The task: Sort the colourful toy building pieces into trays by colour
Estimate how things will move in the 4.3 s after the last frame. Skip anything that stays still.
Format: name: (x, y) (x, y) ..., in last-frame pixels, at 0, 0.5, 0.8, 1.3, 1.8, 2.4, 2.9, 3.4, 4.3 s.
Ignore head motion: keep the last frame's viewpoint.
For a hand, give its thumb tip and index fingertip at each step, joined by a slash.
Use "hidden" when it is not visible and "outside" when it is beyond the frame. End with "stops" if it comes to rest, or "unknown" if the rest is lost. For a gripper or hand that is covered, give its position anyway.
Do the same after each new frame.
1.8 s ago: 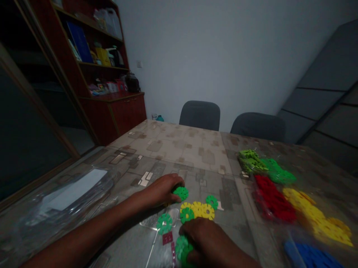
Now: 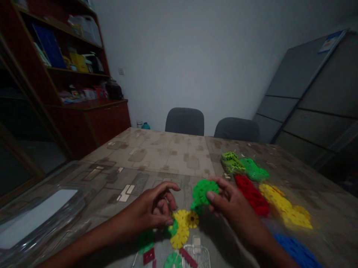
green snowflake disc: (172, 227) (172, 227) (172, 227) (172, 227) (167, 228) (166, 228) (164, 231) hidden hidden
bunch of yellow snowflake discs: (180, 235) (180, 235) (180, 235) (180, 235) (180, 235) (181, 229) (182, 229) (182, 227) (180, 232)
left hand: (172, 227)/(178, 195) (165, 207)/(174, 197) (147, 212)/(157, 201) (139, 228)/(152, 209) (164, 227)/(172, 224) (161, 241)/(170, 228) (161, 244)/(169, 230) (167, 225)/(176, 223) (170, 238)/(177, 226)

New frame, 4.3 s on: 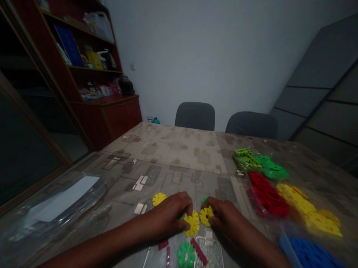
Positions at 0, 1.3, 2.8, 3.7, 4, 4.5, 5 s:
yellow snowflake disc: (159, 199) (159, 199) (159, 199) (161, 199) (162, 201) (164, 202) (167, 198)
stack of yellow snowflake discs: (206, 216) (204, 224) (199, 221) (196, 219) (195, 220) (195, 223) (198, 216)
left hand: (182, 228)/(189, 218) (181, 226)/(183, 223) (149, 206)/(159, 194) (154, 201)/(161, 198) (154, 207)/(163, 199) (155, 210)/(166, 197) (167, 205)/(165, 200)
right hand: (214, 224)/(203, 215) (213, 237)/(204, 220) (236, 208)/(230, 202) (205, 225)/(199, 222) (201, 228)/(196, 215) (202, 234)/(192, 219) (200, 223)/(198, 215)

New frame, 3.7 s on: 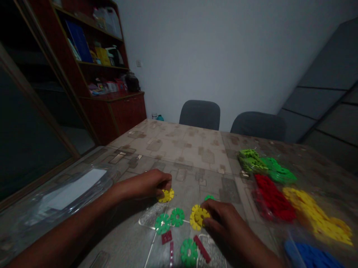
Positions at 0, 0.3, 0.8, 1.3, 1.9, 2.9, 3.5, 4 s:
yellow snowflake disc: (166, 195) (167, 197) (169, 198) (172, 195) (189, 209) hidden hidden hidden
square red brick: (166, 237) (166, 237) (166, 237) (166, 237) (166, 237) (166, 237) (167, 237) (172, 200)
left hand: (159, 196)/(165, 194) (158, 203)/(167, 195) (159, 205)/(170, 193) (170, 201)/(169, 196) (187, 220)/(184, 207) (176, 210)/(183, 204) (157, 247)/(175, 232) (166, 209)/(171, 209)
right hand: (208, 223)/(202, 220) (204, 226)/(199, 213) (205, 232)/(195, 217) (204, 221)/(201, 213) (190, 220)/(192, 213) (330, 195)/(329, 198) (202, 253)/(199, 242) (167, 256)/(168, 264)

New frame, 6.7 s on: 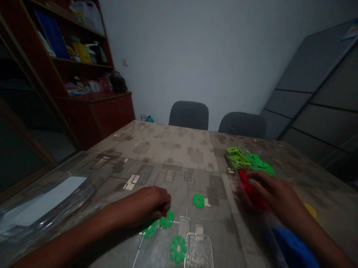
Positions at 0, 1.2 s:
left hand: (157, 215)/(163, 216) (138, 236)/(150, 217)
right hand: (249, 181)/(244, 181) (221, 211)/(218, 210)

